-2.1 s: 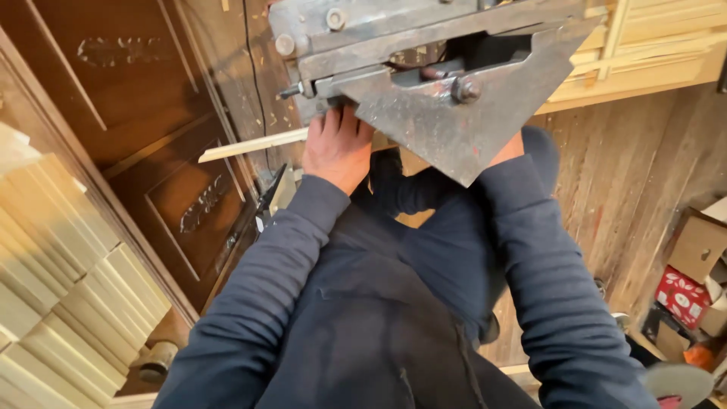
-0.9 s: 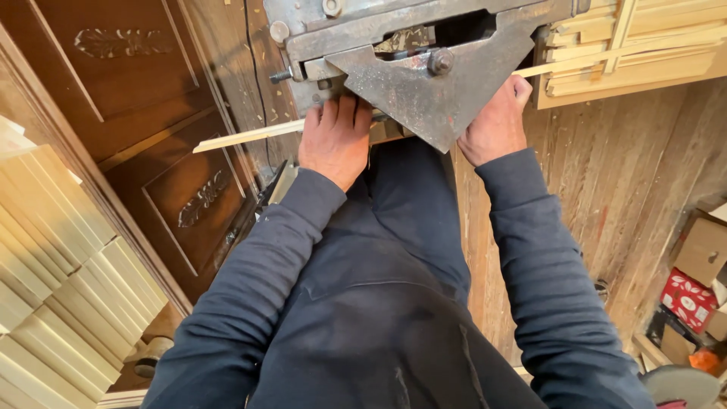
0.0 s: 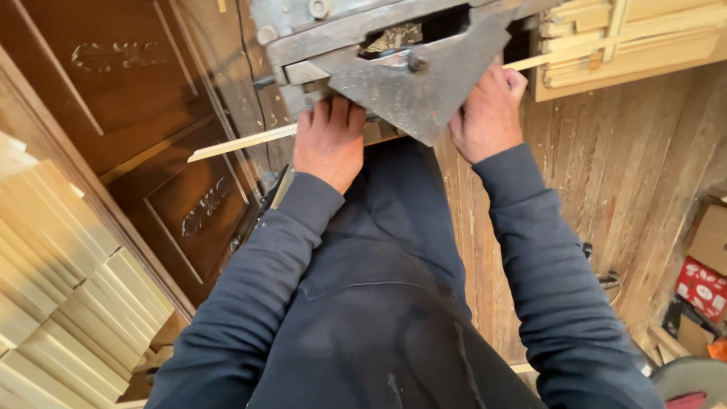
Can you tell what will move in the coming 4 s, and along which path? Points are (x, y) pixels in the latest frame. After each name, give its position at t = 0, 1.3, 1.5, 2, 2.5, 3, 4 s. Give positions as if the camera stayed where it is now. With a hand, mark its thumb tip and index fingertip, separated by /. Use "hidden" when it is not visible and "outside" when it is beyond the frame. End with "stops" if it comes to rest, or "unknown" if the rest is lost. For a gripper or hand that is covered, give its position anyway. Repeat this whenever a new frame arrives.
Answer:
long thin wooden strip: (557, 57) (566, 52) (564, 53) (561, 55) (562, 60) (603, 49) (585, 64)
right hand: (448, 102)/(448, 88) (447, 101)/(456, 85) (450, 99)/(456, 84) (456, 102)/(452, 91) (455, 105)/(449, 89) (457, 105)/(463, 74) (456, 105)/(461, 76)

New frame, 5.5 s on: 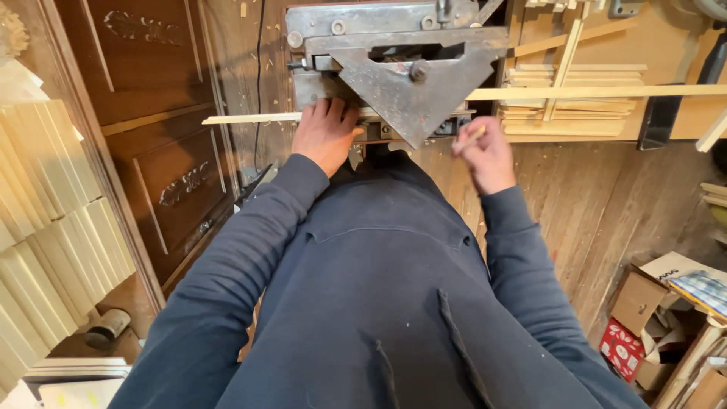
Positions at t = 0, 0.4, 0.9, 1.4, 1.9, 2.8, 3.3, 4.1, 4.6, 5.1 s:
long thin wooden strip: (557, 93) (551, 88) (557, 90) (549, 86) (552, 87) (533, 110) (474, 137) (431, 149) stops
short wooden template strip: (293, 117) (290, 112) (291, 113) (290, 113) (291, 113) (250, 121) (300, 112) (290, 120) stops
left hand: (359, 130)/(352, 111) (360, 125)/(351, 106) (359, 127)/(350, 111) (357, 123)/(351, 111) (344, 120)/(353, 108) (316, 122)/(306, 112) (185, 135)/(172, 118) (223, 122)/(217, 113) stops
right hand: (462, 142)/(473, 127) (381, 131)/(385, 119) (385, 129)/(385, 111) (380, 153)/(386, 130) (353, 148)/(362, 100) (352, 150)/(369, 104) (354, 150)/(362, 105) (349, 162)/(356, 116) stops

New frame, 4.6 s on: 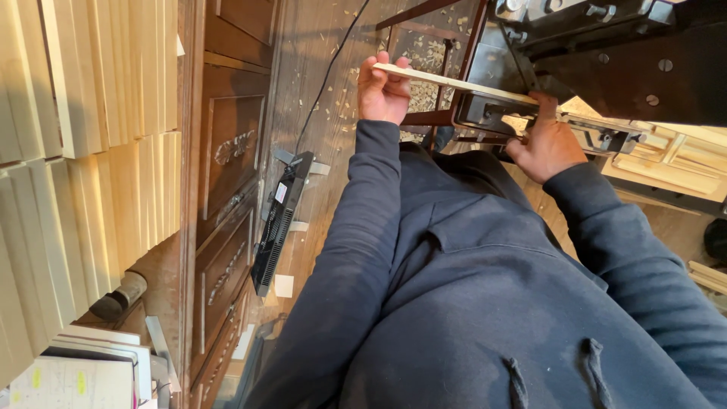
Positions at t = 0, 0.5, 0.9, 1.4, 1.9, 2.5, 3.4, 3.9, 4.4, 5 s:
long thin wooden strip: (659, 131) (660, 130) (655, 128) (671, 124) (711, 117) outside outside outside outside outside
short wooden template strip: (460, 84) (456, 83) (456, 82) (461, 79) (461, 72) (489, 64) (461, 38) (449, 44) (446, 44) (459, 37)
left hand: (376, 74)/(370, 62) (374, 72)/(370, 60) (372, 73)/(369, 60) (375, 68)/(371, 56) (366, 64)/(365, 57) outside (522, 64)/(523, 61) (519, 64)/(525, 60) (522, 64)/(527, 58) (528, 59)/(531, 53)
right hand: (514, 143)/(540, 93) (510, 142)/(540, 92) (510, 141)/(538, 92) (516, 137)/(546, 88) (523, 128)/(550, 77) (523, 121)/(559, 69) (551, 94)/(566, 72) (541, 96)/(551, 82) (535, 99)/(552, 80) (529, 97)/(551, 65)

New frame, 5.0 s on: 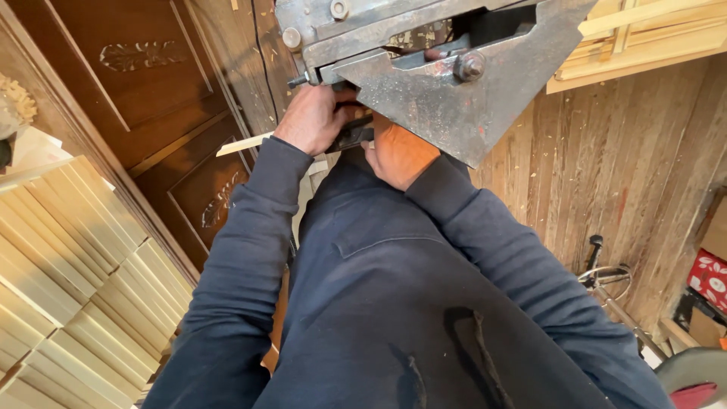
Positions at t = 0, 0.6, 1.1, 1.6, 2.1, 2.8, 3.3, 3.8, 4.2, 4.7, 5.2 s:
long thin wooden strip: (625, 17) (628, 20) (619, 19) hidden hidden (569, 32) (571, 38) (572, 36) (563, 40) (579, 16) (643, 32)
short wooden template strip: (266, 137) (266, 139) (329, 115) (330, 112) (329, 114) (326, 121) (328, 123) (327, 122) (325, 123) (325, 113) (286, 140)
left hand: (350, 111)/(356, 95) (353, 113)/(357, 103) (310, 117)/(296, 127) (313, 116)/(290, 130) (312, 120)/(290, 133) (307, 127)/(286, 142) (308, 128)/(283, 144) (308, 131)/(282, 146) (309, 128)/(276, 146) (306, 127)/(284, 140) (245, 158)/(232, 174)
right hand: (366, 146)/(375, 106) (370, 149)/(380, 120) (370, 141)/(381, 96) (365, 139)/(379, 90) (366, 146)/(376, 96) (371, 143)/(373, 93) (373, 147)/(377, 95) (375, 146)/(379, 95) (374, 147)/(381, 98) (367, 140)/(378, 95) (356, 143)/(356, 105)

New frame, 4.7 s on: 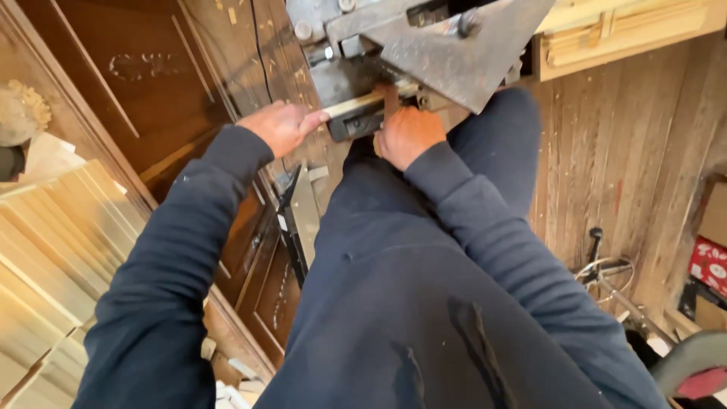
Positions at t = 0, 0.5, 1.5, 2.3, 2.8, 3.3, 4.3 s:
long thin wooden strip: (579, 9) (641, 18) (625, 23) (625, 23) (625, 23) (625, 23) outside
short wooden template strip: (344, 108) (306, 135) (385, 189) (549, 168) (550, 158) (553, 108) (594, 107)
short mitered wooden strip: hidden (310, 131) (381, 186) (559, 162) (642, 135) (639, 60) (721, 3)
small pencil: hidden hidden (441, 189) (517, 193) (599, 166) hidden hidden
left hand: (327, 120)/(305, 135) (269, 151)/(255, 170) (375, 217)/(333, 215) (505, 206)/(486, 217) (505, 190)/(481, 194) (540, 152)/(517, 159) (565, 135)/(552, 133)
right hand: (383, 133)/(393, 89) (373, 136)/(373, 99) (435, 200)/(433, 191) (500, 196)/(489, 186) (608, 145)/(601, 151) (628, 59)/(619, 70) (646, 9)/outside

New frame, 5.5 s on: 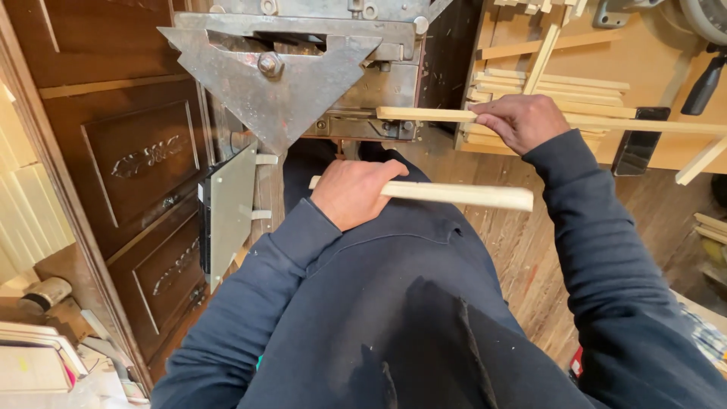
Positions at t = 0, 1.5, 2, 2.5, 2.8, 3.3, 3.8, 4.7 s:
long thin wooden strip: (574, 120) (585, 137) (590, 137) (585, 135) (588, 130) (582, 131) (585, 131) (616, 142)
short wooden template strip: (426, 192) (432, 134) (421, 139) (426, 133) (421, 135) (422, 134) (428, 141) (425, 155)
left hand: (394, 186)/(400, 174) (405, 130)/(410, 123) (397, 135)/(390, 117) (403, 138)/(397, 120) (398, 133)/(395, 119) (399, 127)/(400, 119) (400, 133)/(403, 128) (397, 157)/(400, 134)
right hand: (478, 119)/(477, 105) (441, 123)/(448, 123) (441, 124)/(444, 114) (443, 119)/(432, 96) (446, 115)/(446, 106) (438, 119)/(445, 119) (436, 118)/(447, 119) (435, 126)/(456, 127)

